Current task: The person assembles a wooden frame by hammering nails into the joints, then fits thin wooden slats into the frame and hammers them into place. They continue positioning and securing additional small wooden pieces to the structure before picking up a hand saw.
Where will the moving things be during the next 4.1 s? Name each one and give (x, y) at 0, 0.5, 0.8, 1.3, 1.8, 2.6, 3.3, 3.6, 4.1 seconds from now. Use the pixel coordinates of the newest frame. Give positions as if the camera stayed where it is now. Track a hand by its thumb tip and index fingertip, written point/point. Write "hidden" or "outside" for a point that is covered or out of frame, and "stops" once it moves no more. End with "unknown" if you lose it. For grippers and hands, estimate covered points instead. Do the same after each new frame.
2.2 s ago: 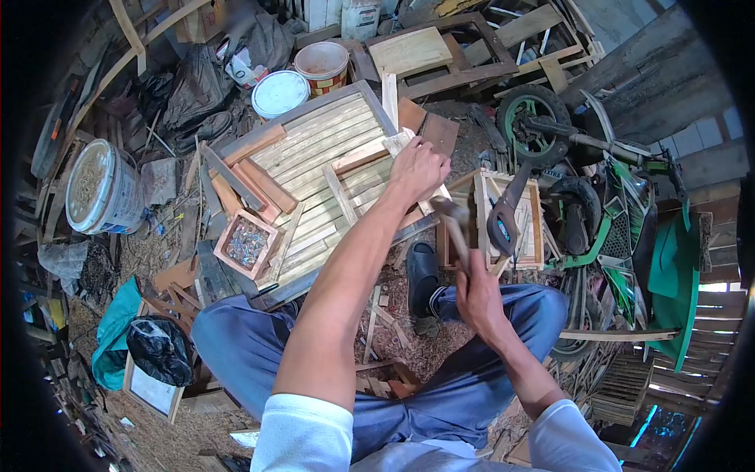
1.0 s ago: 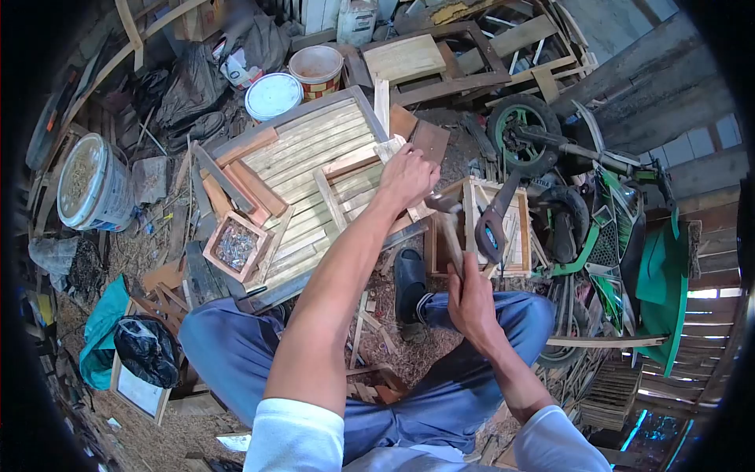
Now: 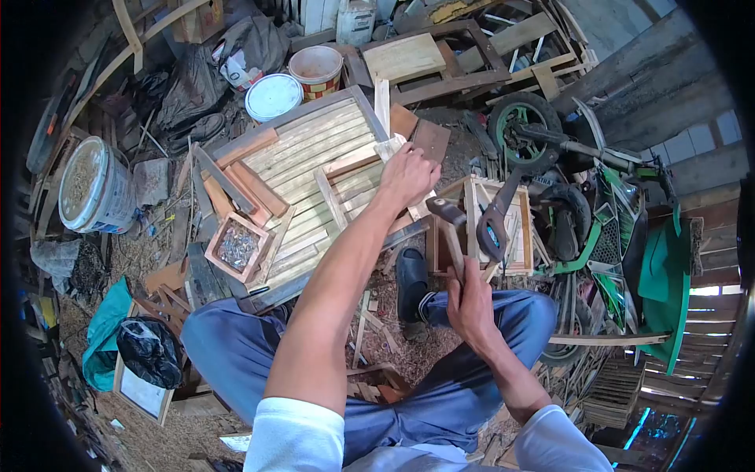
hammer with wooden handle: (454, 245) (441, 246) (439, 248) (456, 254) (446, 247) (439, 249) (441, 248) (440, 247) (455, 248)

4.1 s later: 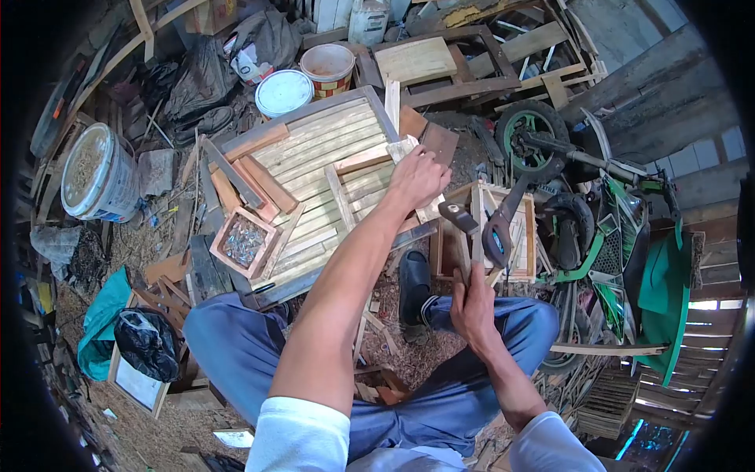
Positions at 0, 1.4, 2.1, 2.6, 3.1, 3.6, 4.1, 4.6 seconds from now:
hammer with wooden handle: (464, 253) (448, 248) (456, 246) (455, 249) (450, 246) (439, 248) (458, 243) (469, 237)
left hand: (449, 172)/(437, 176) (448, 172)/(438, 172) (446, 172)/(434, 175) (447, 173)/(435, 176) (446, 173)/(434, 176) (448, 173)/(436, 176) (448, 170)/(437, 175) (403, 235)/(396, 221)
right hand: (456, 277)/(462, 271) (453, 277)/(457, 267) (454, 274)/(461, 271) (448, 275)/(458, 270) (452, 275)/(457, 269) (444, 280)/(454, 273) (455, 268)/(461, 265) (463, 258)/(469, 255)

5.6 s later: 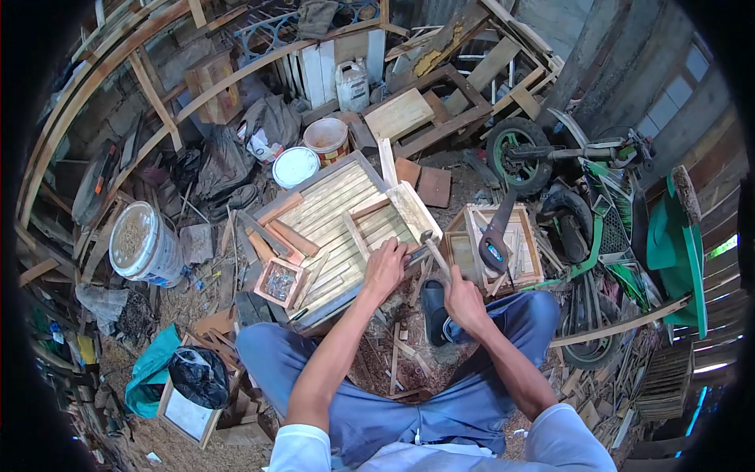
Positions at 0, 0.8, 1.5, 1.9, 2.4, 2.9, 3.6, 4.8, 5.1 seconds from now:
hammer with wooden handle: (441, 262) (445, 257) (443, 258) (441, 261) (438, 263) (447, 251) (461, 237) (472, 245) (464, 249)
left hand: (407, 256)/(404, 250) (403, 257)/(404, 250) (404, 258)/(405, 252) (406, 257)/(404, 252) (404, 258)/(404, 252) (405, 257)/(402, 251) (360, 267)/(375, 256) (355, 230)/(359, 225) (352, 221)/(352, 220)
right hand: (445, 282)/(454, 275) (447, 280)/(455, 273) (443, 280)/(451, 272) (445, 284)/(453, 275) (444, 284)/(451, 276) (447, 270)/(452, 265) (433, 246)/(441, 244) (450, 242)/(453, 243) (441, 246)/(440, 250)

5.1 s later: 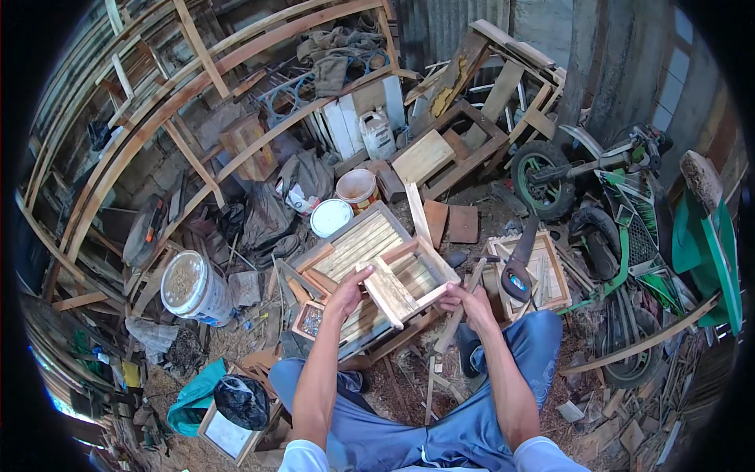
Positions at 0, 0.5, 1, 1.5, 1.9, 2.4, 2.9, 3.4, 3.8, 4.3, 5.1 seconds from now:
hammer with wooden handle: (473, 283) (470, 284) (452, 282) (423, 318) (415, 320) (416, 319) (370, 302) (334, 319) (343, 320) stops
left hand: (371, 267)/(374, 265) (397, 292)/(375, 271) (388, 302)/(367, 282) (389, 303)/(368, 287) (390, 303)/(366, 289) (392, 301)/(370, 288) (339, 298)/(337, 294) (302, 321)/(303, 319) stops
right hand: (450, 283)/(452, 286) (444, 284)/(447, 284) (433, 293)/(445, 290) (425, 335)/(429, 325) (422, 339)/(423, 326) (424, 337)/(427, 325) (375, 322)/(378, 306) (340, 332)/(340, 319) (349, 334)/(350, 321) (352, 335)/(354, 321) (355, 334)/(357, 321)

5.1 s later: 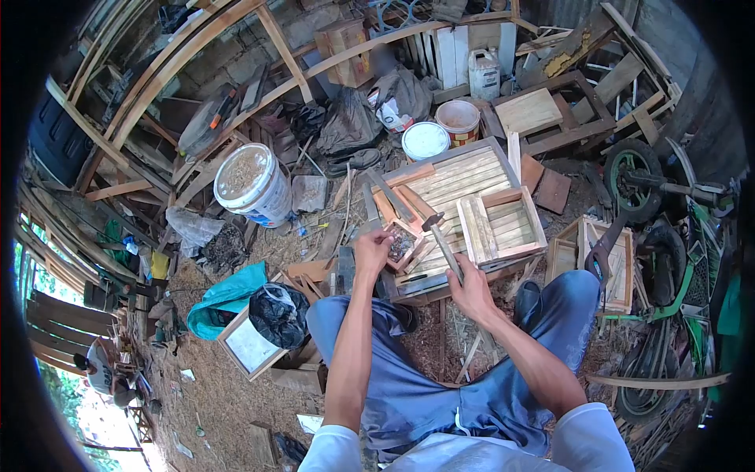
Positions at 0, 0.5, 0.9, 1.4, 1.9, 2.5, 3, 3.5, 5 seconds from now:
hammer with wooden handle: (446, 250) (464, 240) (470, 246) (477, 270) (475, 284) (471, 285) (468, 286) (470, 287) (507, 260)
small metal nail: (390, 235) (431, 261) (447, 276) (448, 273) (447, 274) (448, 274) (447, 275) (448, 275) (472, 259)
left hand: (390, 239)/(387, 234) (427, 256)/(429, 252) (446, 278)/(446, 275) (447, 275)/(445, 274) (446, 276)/(445, 273) (446, 276)/(444, 273) (447, 276)/(445, 272) (447, 276)/(445, 274) (472, 268)/(467, 252)
right hand: (450, 271)/(454, 257) (446, 267)/(462, 247) (453, 271)/(466, 255) (477, 287)/(482, 272) (479, 301)/(484, 290) (477, 303)/(483, 290) (476, 304)/(481, 291) (476, 304)/(481, 292) (496, 276)/(498, 266)

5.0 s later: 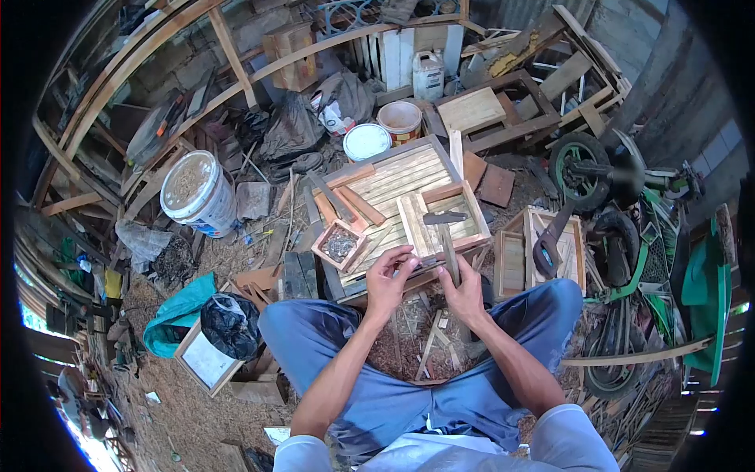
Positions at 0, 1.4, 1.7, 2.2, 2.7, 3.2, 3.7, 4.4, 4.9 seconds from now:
hammer with wooden handle: (449, 251) (466, 248) (469, 251) (464, 244) (449, 241) (450, 244) (450, 242) (462, 237) (460, 255)
small metal nail: (414, 254) (434, 242) (429, 235) (432, 240) (430, 237) (435, 244) stops
left hand: (415, 262)/(409, 247) (428, 241)/(427, 237) (426, 236)/(428, 231) (429, 243)/(427, 233) (427, 240)/(426, 235) (430, 245)/(429, 241) (433, 247)/(432, 243) stops
right hand: (440, 268)/(441, 258) (461, 261)/(461, 255) (464, 263)/(464, 259) (455, 259)/(459, 254) (444, 255)/(446, 243) (445, 256)/(447, 248) (445, 255)/(448, 247) (454, 250)/(455, 246) (463, 271)/(465, 264)

